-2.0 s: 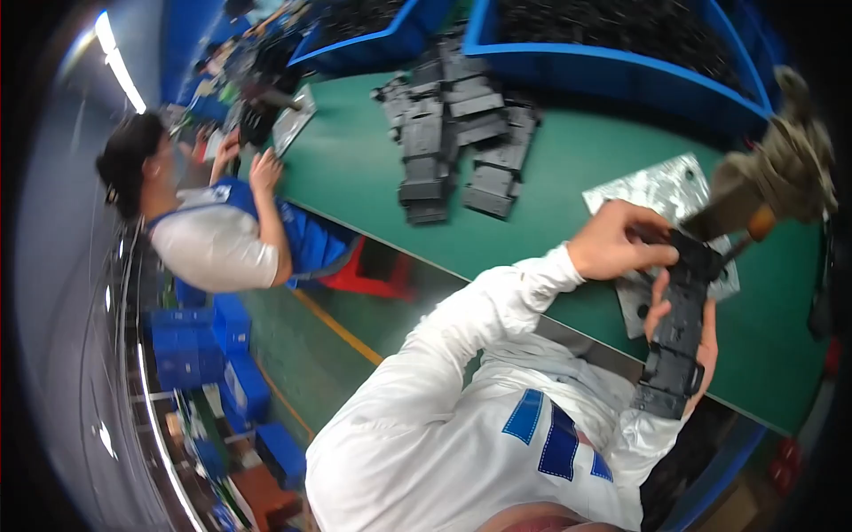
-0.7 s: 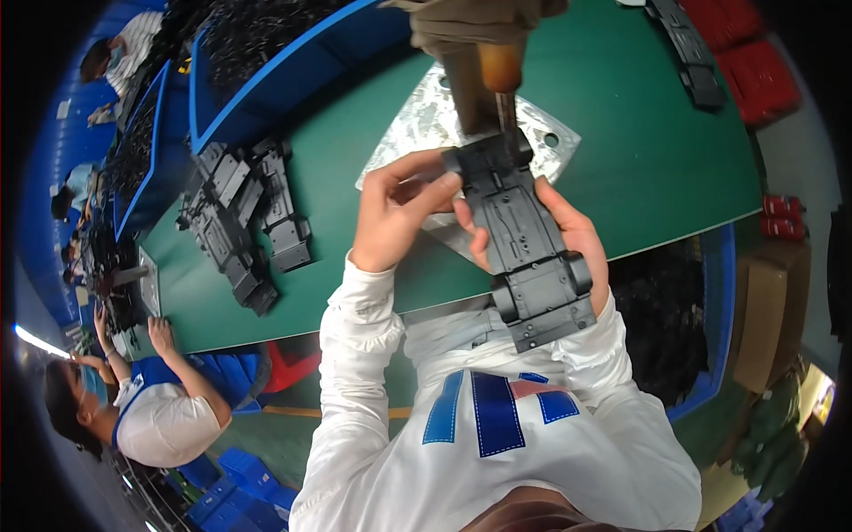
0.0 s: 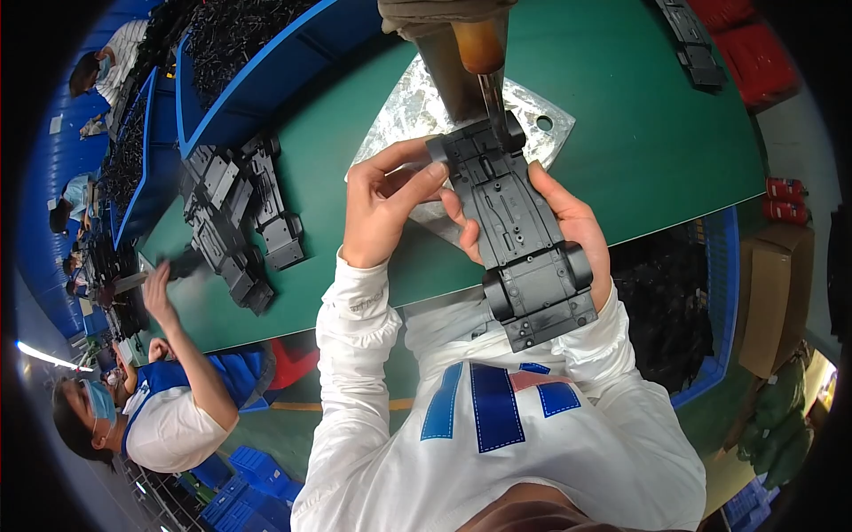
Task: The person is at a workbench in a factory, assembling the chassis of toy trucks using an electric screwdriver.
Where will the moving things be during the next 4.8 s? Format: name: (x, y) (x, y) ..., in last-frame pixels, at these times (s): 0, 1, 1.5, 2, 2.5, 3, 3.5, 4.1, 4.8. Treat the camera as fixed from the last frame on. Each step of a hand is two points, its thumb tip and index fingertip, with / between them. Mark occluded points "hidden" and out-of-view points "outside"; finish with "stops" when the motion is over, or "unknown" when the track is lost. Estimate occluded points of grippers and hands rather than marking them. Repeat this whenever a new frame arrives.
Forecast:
black toy truck chassis: (513, 229) (509, 228) (509, 229) (509, 229) (509, 230) (510, 229) (517, 225) (536, 219) (543, 216)
left hand: (436, 166)/(444, 148) (439, 170)/(444, 148) (438, 171)/(443, 149) (438, 170)/(443, 148) (438, 171)/(441, 148) (438, 170)/(442, 148) (448, 169)/(444, 148) (472, 162)/(459, 135) (471, 153)/(457, 129)

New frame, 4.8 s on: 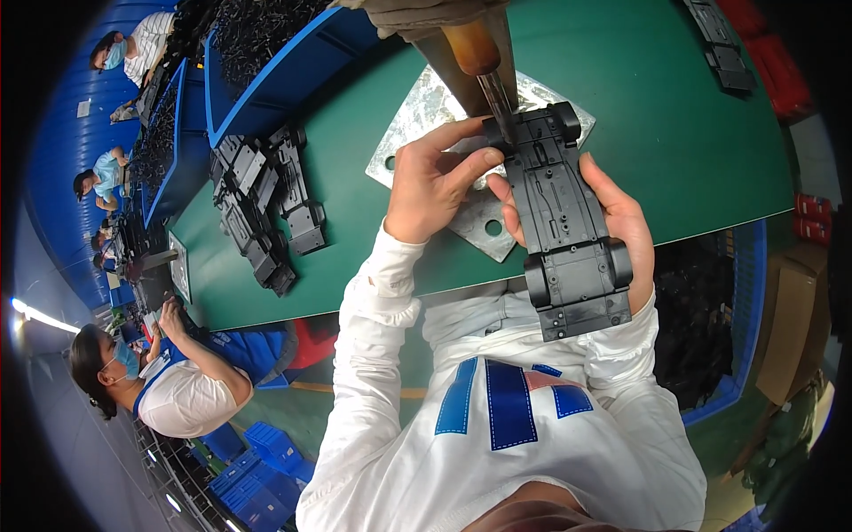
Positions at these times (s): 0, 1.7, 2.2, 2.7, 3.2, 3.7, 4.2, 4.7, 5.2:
black toy truck chassis: (558, 217) (560, 218) (560, 217) (560, 217) (560, 218) (561, 216) (563, 216) (559, 237) (490, 288)
left hand: (488, 151)/(477, 126) (491, 151)/(479, 127) (491, 151)/(478, 127) (490, 150)/(481, 126) (492, 156)/(480, 133) (487, 152)/(479, 126) (488, 151)/(481, 126) (494, 176)/(485, 153) (467, 269)/(469, 216)
right hand: (587, 158)/(518, 155) (588, 158)/(519, 152) (588, 158)/(519, 154) (588, 159)/(516, 157) (587, 162)/(517, 158) (590, 159)/(520, 153) (588, 159)/(519, 155) (584, 180)/(520, 178) (512, 334)/(505, 287)

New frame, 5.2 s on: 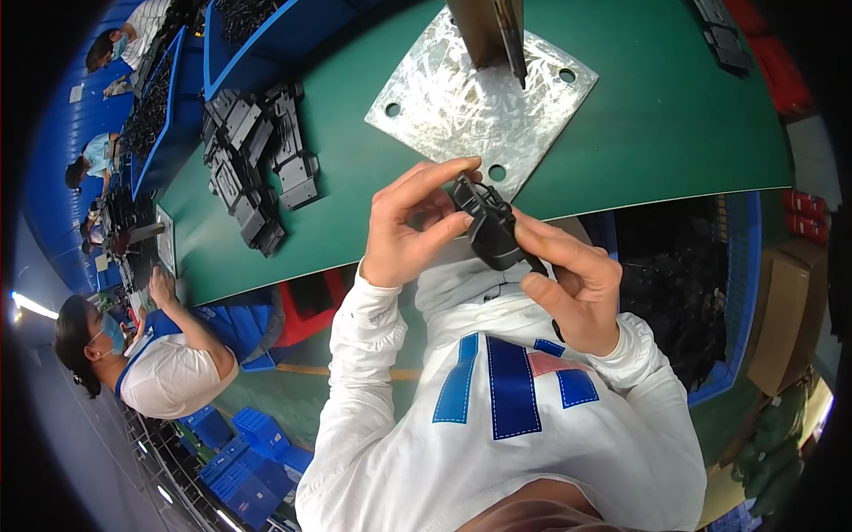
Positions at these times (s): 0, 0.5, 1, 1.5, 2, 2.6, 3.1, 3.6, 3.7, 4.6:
black toy truck chassis: (495, 233) (472, 264) (460, 263) (445, 269) (494, 276) (528, 247) (565, 234) (576, 195) (575, 192) (583, 194)
left hand: (468, 218)/(473, 160) (444, 235)/(446, 185) (443, 242)/(426, 173) (406, 251)/(406, 215) (461, 251)/(462, 208) (491, 219)/(488, 181) (507, 178)/(501, 153) (508, 130)/(502, 106) (507, 125)/(500, 100) (509, 124)/(501, 99)
right hand: (520, 282)/(513, 226) (489, 316)/(485, 275) (473, 320)/(474, 278) (459, 321)/(455, 258) (488, 343)/(494, 257) (521, 304)/(527, 240) (608, 181)/(565, 140) (596, 109)/(530, 116) (597, 105)/(533, 108) (608, 102)/(531, 106)

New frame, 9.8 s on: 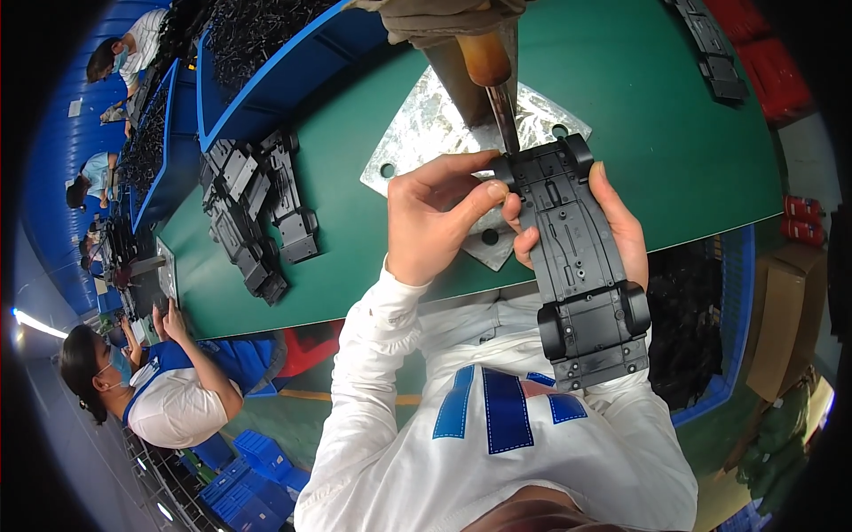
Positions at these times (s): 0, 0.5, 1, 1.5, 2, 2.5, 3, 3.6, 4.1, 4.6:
black toy truck chassis: (574, 257) (575, 256) (558, 301) (511, 352) (486, 347) (484, 339) (453, 317) (208, 299) (223, 288) (223, 288)
left hand: (500, 190)/(493, 161) (501, 191)/(493, 162) (500, 265)/(494, 222) (477, 341)/(466, 315) (451, 374)/(437, 281) (447, 355)/(436, 276) (414, 381)/(390, 252) (207, 293)/(199, 288) (209, 256)/(189, 252) unknown
right hand: (597, 161)/(525, 170) (601, 166)/(525, 173) (599, 234)/(543, 212) (500, 415)/(537, 321) (477, 378)/(482, 298) (475, 369)/(478, 278) (437, 360)/(458, 240) (355, 359)/(328, 302) outside unknown

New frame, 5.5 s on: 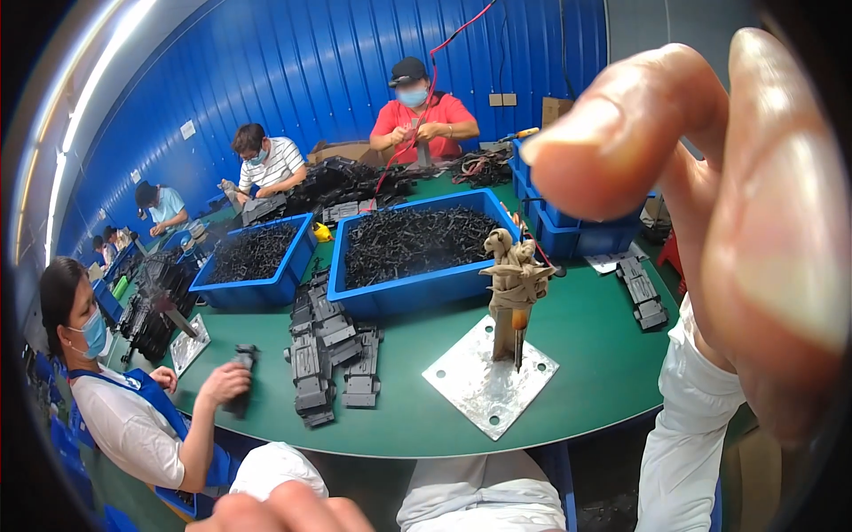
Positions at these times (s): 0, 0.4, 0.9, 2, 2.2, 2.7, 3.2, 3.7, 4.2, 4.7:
black toy truck chassis: (640, 293) (640, 293) (640, 293) (640, 293) (640, 293) (636, 288) (588, 344) (587, 357) stops
flat black plastic panel: hidden hidden hidden hidden hidden hidden (632, 306) (634, 306) (662, 325) (560, 439)
small black plastic part: hidden hidden hidden hidden hidden hidden hidden hidden (381, 218) (423, 315)
right hand: (767, 363)/(760, 236) (695, 403)/(640, 187) (795, 331)/(788, 272) (763, 275)/(737, 192) (653, 271)/(675, 243) (635, 317)/(650, 286) (600, 374)/(609, 336) (624, 307)/(650, 287) (673, 318)/(665, 310) (567, 446)/(563, 425)

